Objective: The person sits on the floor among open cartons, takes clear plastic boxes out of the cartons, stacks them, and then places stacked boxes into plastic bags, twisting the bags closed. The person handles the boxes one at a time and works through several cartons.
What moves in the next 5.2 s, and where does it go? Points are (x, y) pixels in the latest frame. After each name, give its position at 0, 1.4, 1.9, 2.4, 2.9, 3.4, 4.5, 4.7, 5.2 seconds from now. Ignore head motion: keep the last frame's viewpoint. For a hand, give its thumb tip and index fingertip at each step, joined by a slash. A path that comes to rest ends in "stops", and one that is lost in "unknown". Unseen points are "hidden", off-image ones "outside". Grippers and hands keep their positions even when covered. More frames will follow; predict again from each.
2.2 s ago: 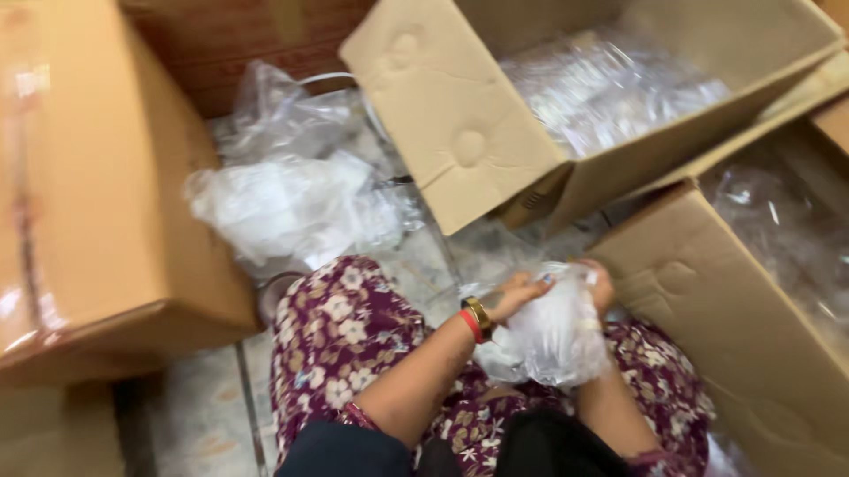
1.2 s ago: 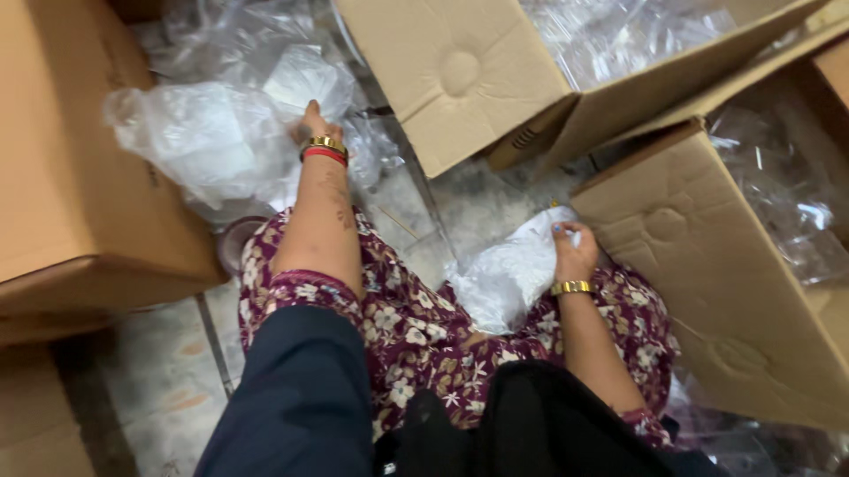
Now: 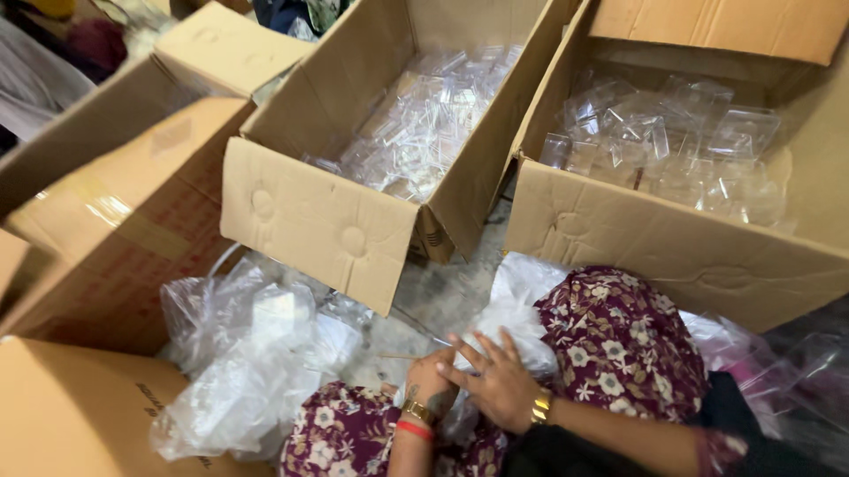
large whitish plastic bag: (504, 325) (528, 277) stops
bunch of clear plastic lids: hidden hidden hidden hidden (365, 162) (363, 155) (377, 138) (380, 123) (370, 185)
left hand: (455, 364)/(459, 351) (443, 222)/(418, 219) (407, 206)/(393, 192) (383, 196)/(373, 157) (377, 178)/(383, 153) (384, 183)/(387, 161) (389, 151)/(393, 137) (395, 138)/(387, 124) (380, 219)/(335, 160)
right hand: (470, 382)/(444, 359) (538, 222)/(557, 181) (447, 282)/(459, 228) (443, 290)/(453, 240) (443, 289)/(452, 236) (443, 288)/(453, 235) (441, 289)/(452, 246) (438, 286)/(445, 243) (444, 272)/(448, 214)

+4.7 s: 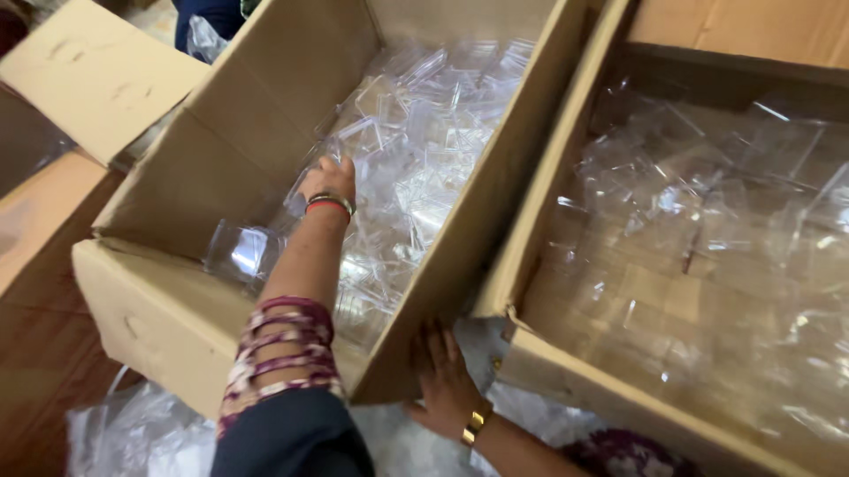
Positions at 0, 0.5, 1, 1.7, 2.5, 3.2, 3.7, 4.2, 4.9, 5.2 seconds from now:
bunch of clear plastic lids: (329, 159) outside (405, 424) (394, 414) stops
clear plastic box: hidden hidden hidden hidden hidden (613, 156) outside outside (335, 434) (345, 429)
left hand: (350, 179)/(340, 157) outside (370, 408)/(347, 403) outside/(392, 446) (410, 417)/(394, 423) (457, 449)/(422, 411) outside outside/(289, 426) outside/(288, 410) outside/(298, 405)
right hand: (407, 405)/(416, 342) (417, 374)/(418, 300) (442, 369)/(432, 342) (450, 421)/(434, 370) (655, 343)/(636, 325) (639, 239)/(610, 213) outside (465, 467)/(435, 436) (436, 425)/(428, 416) (457, 413)/(449, 361)

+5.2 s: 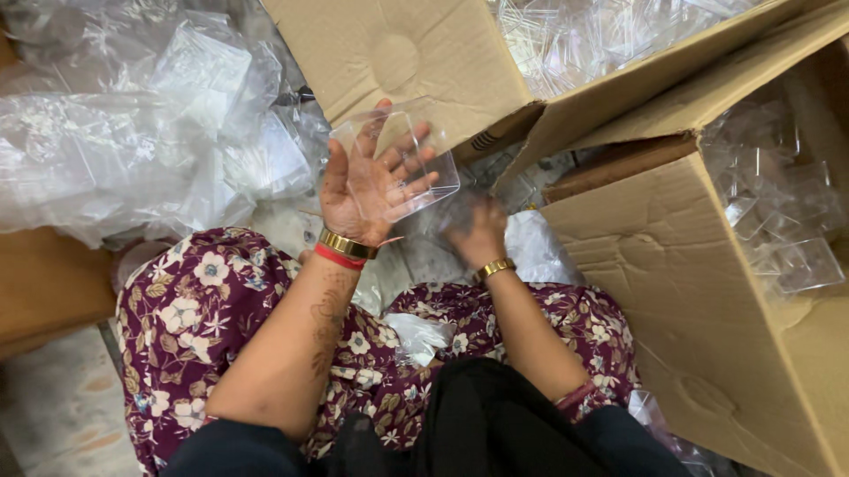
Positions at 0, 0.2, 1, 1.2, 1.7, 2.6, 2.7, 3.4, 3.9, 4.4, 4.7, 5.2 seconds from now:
clear plastic box: (398, 159) (403, 161) (466, 221) (463, 217) (464, 221) (482, 227) (480, 225) (382, 250) stops
clear plastic lid: (462, 212) (467, 211) (493, 228) (489, 224) (488, 227) (490, 217) (487, 215) (389, 242) stops
clear plastic lid: hidden hidden hidden hidden hidden hidden hidden hidden hidden (453, 291) (476, 307) (464, 269)
left hand: (327, 142)/(385, 103) (341, 148)/(390, 105) (448, 257)/(455, 180) (448, 256)/(453, 179) (451, 262)/(458, 187) (475, 257)/(454, 205) (475, 246)/(447, 198) (365, 190)/(363, 187) (403, 218)/(389, 193) (436, 284)/(471, 247) (441, 256)/(509, 292) (438, 223)/(495, 228)
right hand: (445, 226)/(469, 184) (436, 255)/(455, 199) (485, 275)/(504, 204) (485, 273)/(503, 204) (485, 279)/(499, 211) (547, 205)/(500, 202) (544, 198)/(496, 199) (447, 235)/(455, 226) (431, 237)/(450, 209) (691, 201)/(684, 191) (649, 147)/(644, 129) (744, 156)/(809, 124)

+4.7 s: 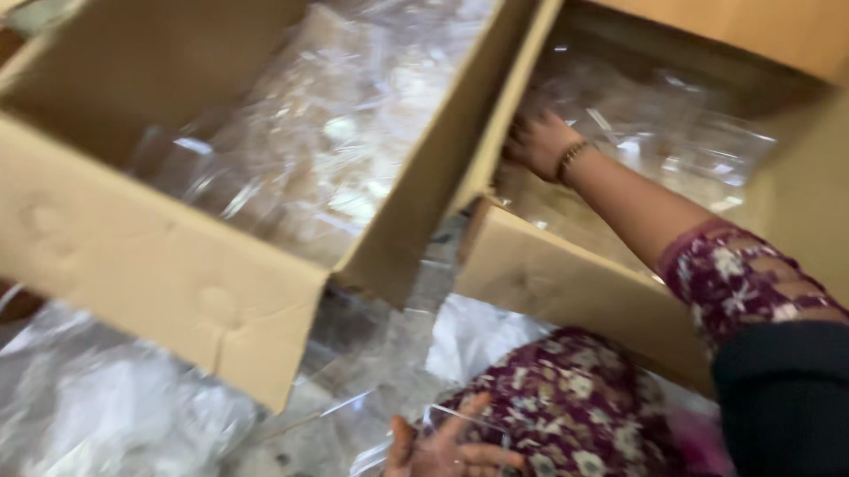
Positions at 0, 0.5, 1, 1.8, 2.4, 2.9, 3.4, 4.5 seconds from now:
clear plastic box: hidden (564, 128) (490, 439) (515, 460) outside (442, 424) (384, 389) hidden
clear plastic lid: (458, 437) (422, 409) (452, 472) outside outside (437, 416) (380, 385) hidden
left hand: (391, 414)/(484, 392) (366, 388)/(427, 343) (421, 464)/(453, 395) outside/(394, 397) outside/(425, 410) (387, 410)/(411, 374) (349, 364)/(338, 370) (331, 416)/(325, 361)
right hand: (522, 158)/(507, 146) (573, 142)/(601, 82) (525, 425)/(524, 356) outside/(507, 394) outside/(493, 417) outside/(476, 419) (406, 394)/(405, 374) (432, 399)/(394, 383)

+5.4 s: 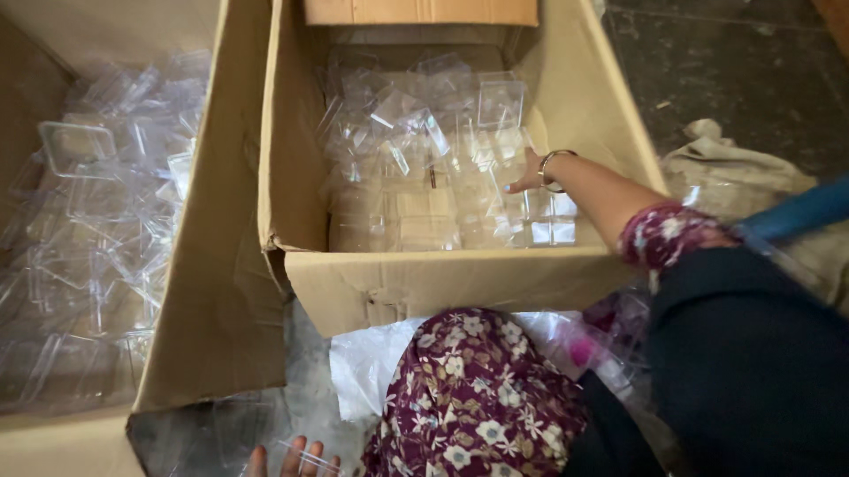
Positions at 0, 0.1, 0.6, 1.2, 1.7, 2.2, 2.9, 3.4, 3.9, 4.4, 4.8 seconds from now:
clear plastic box: (511, 159) (511, 159) (493, 85) (346, 465) (396, 295) (333, 429) outside outside outside outside outside
clear plastic lid: (295, 461) (295, 469) outside outside outside outside outside outside outside outside outside
left hand: (256, 469)/(258, 448) (258, 473)/(260, 451) outside/(291, 430) outside/(251, 446) outside outside/(187, 476) outside/(256, 471) outside outside outside outside
right hand: (501, 193)/(530, 138) (501, 197)/(530, 142) (504, 116)/(531, 46) outside/(377, 422) (385, 317)/(407, 259) (386, 417)/(299, 417) outside/(328, 431) outside/(332, 429) outside/(342, 397) outside/(339, 404) outside/(340, 407)

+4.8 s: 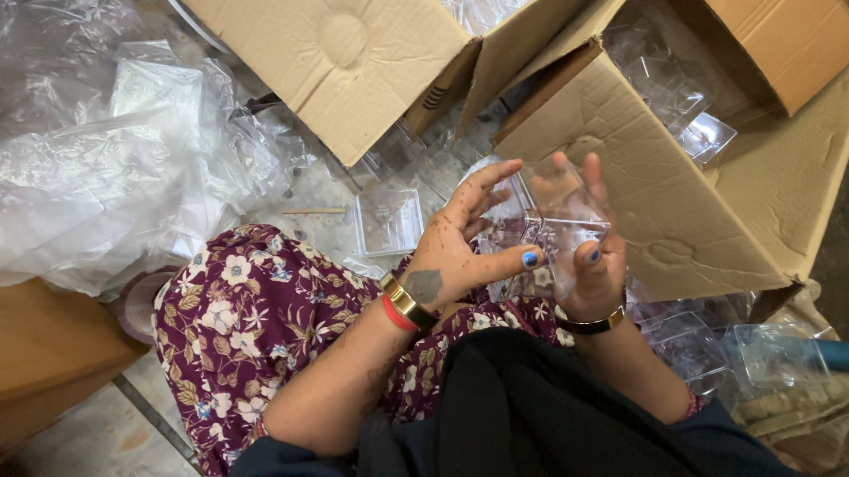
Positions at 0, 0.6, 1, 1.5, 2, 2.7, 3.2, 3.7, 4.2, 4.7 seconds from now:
clear plastic box: (557, 223) (561, 227) (561, 235) (560, 234) (551, 229) (494, 200) (505, 196) (607, 245) (778, 334) hidden
clear plastic lid: (515, 228) (516, 233) (518, 240) (519, 242) (523, 239) (491, 198) (478, 199) (384, 177) (384, 196) (353, 174)
left hand: (535, 259)/(515, 164) (536, 264)/(526, 174) (534, 269)/(535, 193) (537, 268)/(537, 191) (536, 259)/(532, 179) (459, 178)/(462, 153) (517, 240)/(463, 134) (377, 181)/(379, 136) (366, 175)/(372, 157) (310, 157)/(324, 135)
right hand: (592, 248)/(589, 157) (597, 254)/(591, 163) (601, 253)/(579, 168) (600, 252)/(576, 167) (581, 249)/(575, 158) (460, 260)/(538, 196) (497, 257)/(537, 171) (639, 275)/(623, 215) (768, 332)/(829, 332) (733, 295)/(744, 289)

